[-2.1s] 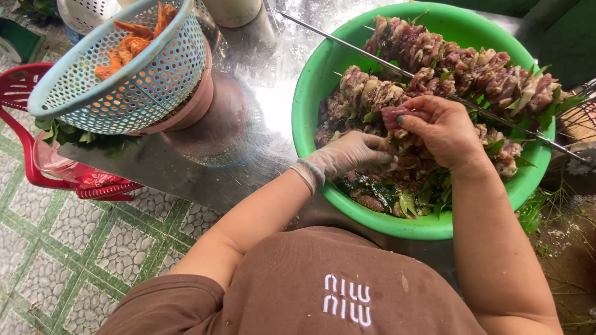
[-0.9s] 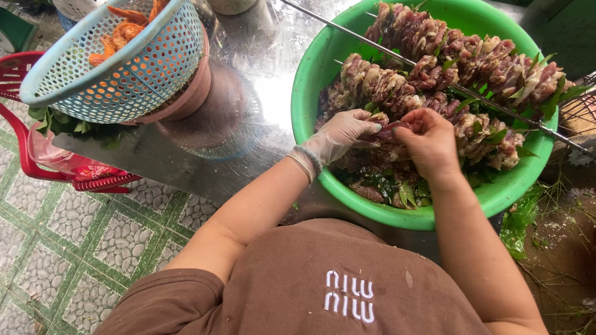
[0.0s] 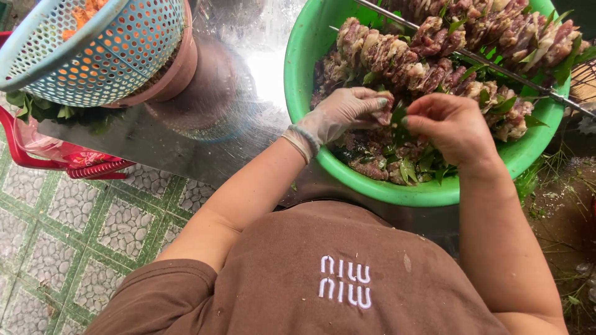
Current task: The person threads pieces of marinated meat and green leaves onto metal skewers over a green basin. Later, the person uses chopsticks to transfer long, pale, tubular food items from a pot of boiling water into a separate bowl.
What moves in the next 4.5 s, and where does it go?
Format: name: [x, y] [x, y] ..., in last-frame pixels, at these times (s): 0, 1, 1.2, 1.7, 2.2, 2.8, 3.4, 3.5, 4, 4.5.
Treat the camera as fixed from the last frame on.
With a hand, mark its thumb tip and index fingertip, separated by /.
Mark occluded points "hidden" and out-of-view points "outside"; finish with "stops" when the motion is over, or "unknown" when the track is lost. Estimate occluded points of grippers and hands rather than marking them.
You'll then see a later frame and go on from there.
long metal skewer: [447, 44] [447, 44] [447, 44] [447, 44] [447, 44] [464, 85] [457, 84] [455, 83] [464, 77] [457, 80]
dark red meat and leaf bundle: [383, 107] [413, 118] [425, 115] [420, 110] [423, 95] outside outside outside outside outside
left hand: [382, 100]/[388, 99] [403, 101]/[403, 90] [414, 112]/[424, 115] [418, 105]/[423, 108] [413, 101]/[423, 94] outside outside outside outside outside
right hand: [403, 126]/[402, 117] [436, 115]/[433, 97] [448, 104]/[446, 90] [432, 112]/[429, 96] [443, 130]/[427, 105] [535, 155]/[573, 140] [531, 159]/[550, 150] [532, 158]/[553, 148] [544, 143]/[567, 133] [535, 146]/[552, 144]

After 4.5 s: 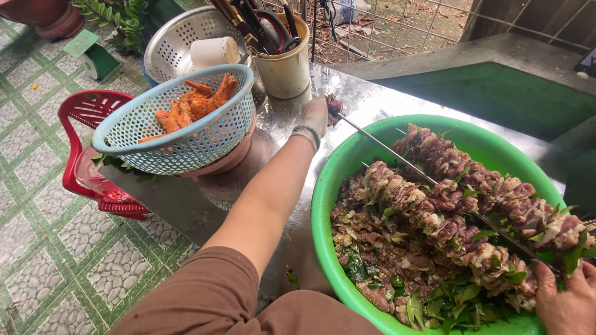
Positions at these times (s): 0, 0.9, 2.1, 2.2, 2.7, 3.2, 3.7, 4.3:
long metal skewer: [454, 197] [426, 169] [415, 184] stops
dark red meat and leaf bundle: [332, 108] [329, 133] stops
pale meat and leaf bundle: hidden hidden [384, 198] [379, 200] [362, 183] [367, 186] [389, 199] [384, 204]
left hand: [326, 92]/[331, 100] [304, 114]/[290, 110] [382, 203]/[383, 207] [384, 199]/[384, 206] [361, 184]/[366, 180] [367, 189]/[374, 179] [384, 201]/[395, 205] [380, 210]/[387, 207]
right hand: [540, 268]/[556, 268] [508, 220]/[538, 203] [386, 196]/[389, 193] [386, 194]/[390, 189] [383, 189]/[380, 180] [384, 210]/[380, 206] [399, 196]/[393, 186] [396, 210]/[397, 206]

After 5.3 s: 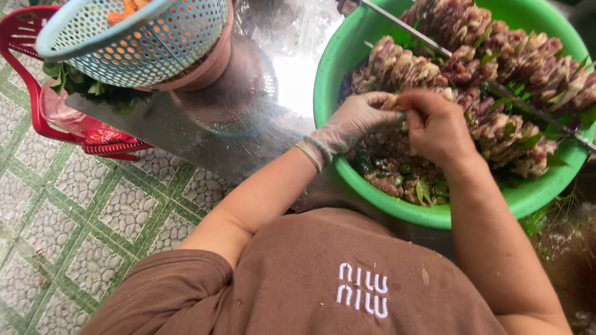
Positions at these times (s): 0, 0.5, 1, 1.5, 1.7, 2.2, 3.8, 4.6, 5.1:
long metal skewer: [468, 68] [468, 68] [468, 68] [468, 68] [468, 68] [500, 110] [462, 96] [467, 79] [471, 59]
dark red meat and leaf bundle: [346, 6] [346, 6] [346, 6] [346, 6] [346, 6] [346, 6] [346, 6] [346, 6] outside
pale meat and leaf bundle: [392, 102] [384, 102] [393, 109] [393, 103] [367, 39] outside outside outside outside
left hand: [400, 116]/[403, 106] [379, 105]/[385, 91] [385, 118]/[396, 102] [388, 103]/[398, 90] [363, 41]/[374, 32] outside outside outside outside
right hand: [411, 110]/[404, 95] [413, 179]/[424, 169] [407, 114]/[409, 107] [455, 105]/[460, 91] outside/[593, 177] [550, 195]/[574, 188] [535, 167]/[548, 160] [538, 154]/[550, 149] [541, 134]/[555, 137]

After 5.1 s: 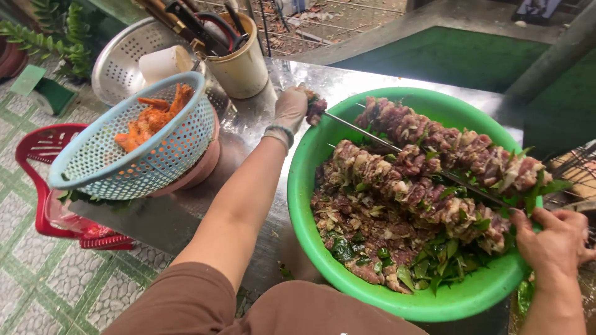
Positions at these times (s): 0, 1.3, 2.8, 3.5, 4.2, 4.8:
long metal skewer: [419, 161] [430, 173] [318, 207] stops
dark red meat and leaf bundle: [316, 111] [470, 196] hidden hidden hidden hidden
marinated meat clump with leaves: [418, 161] [493, 208] [339, 230] stops
folded meat and leaf bundle: hidden hidden hidden [351, 213] [336, 214] [334, 201]
left hand: [305, 83]/[311, 95] [448, 192]/[444, 196] [343, 200]/[347, 203] [345, 219]/[361, 213] [333, 209]/[345, 211] [336, 202]/[344, 196]
right hand: [514, 216]/[530, 218] [496, 225]/[506, 208] [383, 224]/[380, 218] [361, 209]/[359, 205] [345, 221]/[335, 210] [334, 229]/[325, 221]

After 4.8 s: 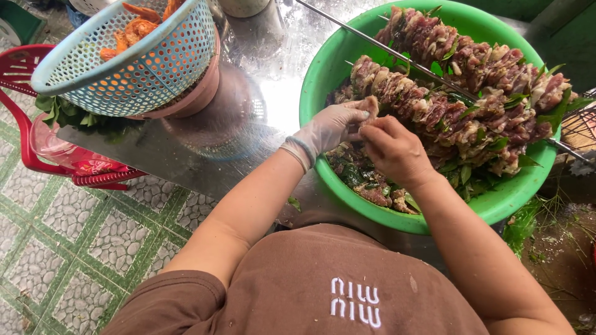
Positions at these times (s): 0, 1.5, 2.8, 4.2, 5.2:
long metal skewer: [447, 84] [447, 84] [447, 84] [447, 84] [466, 112]
folded meat and leaf bundle: [367, 110] [377, 124] [382, 128] [413, 134] outside
left hand: [364, 113]/[373, 105] [371, 131]/[374, 126] [380, 125]/[387, 118] [396, 130]/[404, 122] outside
right hand: [369, 143]/[363, 132] [381, 126]/[380, 124] [422, 173]/[417, 163] [412, 126]/[420, 118] [524, 183]/[550, 182]

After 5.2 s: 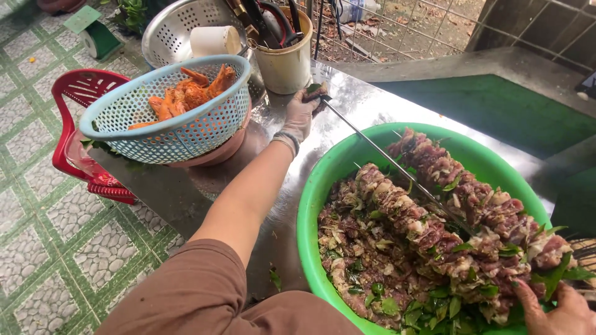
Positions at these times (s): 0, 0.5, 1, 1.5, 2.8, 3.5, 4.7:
long metal skewer: [445, 208] [444, 208] [413, 195] [426, 209] stops
folded meat and leaf bundle: [316, 94] [323, 105] [309, 166] [309, 166] [309, 166] [309, 166] hidden
marinated meat piece: hidden hidden hidden hidden [372, 233] [365, 224] [361, 223]
left hand: [319, 98]/[318, 86] [328, 108]/[331, 96] [304, 142]/[290, 123] [338, 193]/[338, 183] [366, 236]/[377, 231] [366, 221]/[370, 224] [363, 231]/[369, 222]
right hand: [517, 286]/[544, 289] [513, 279]/[545, 288] [491, 240]/[518, 234] [340, 251]/[325, 239] [380, 252]/[380, 226] [370, 236]/[373, 226] [369, 239]/[367, 232]

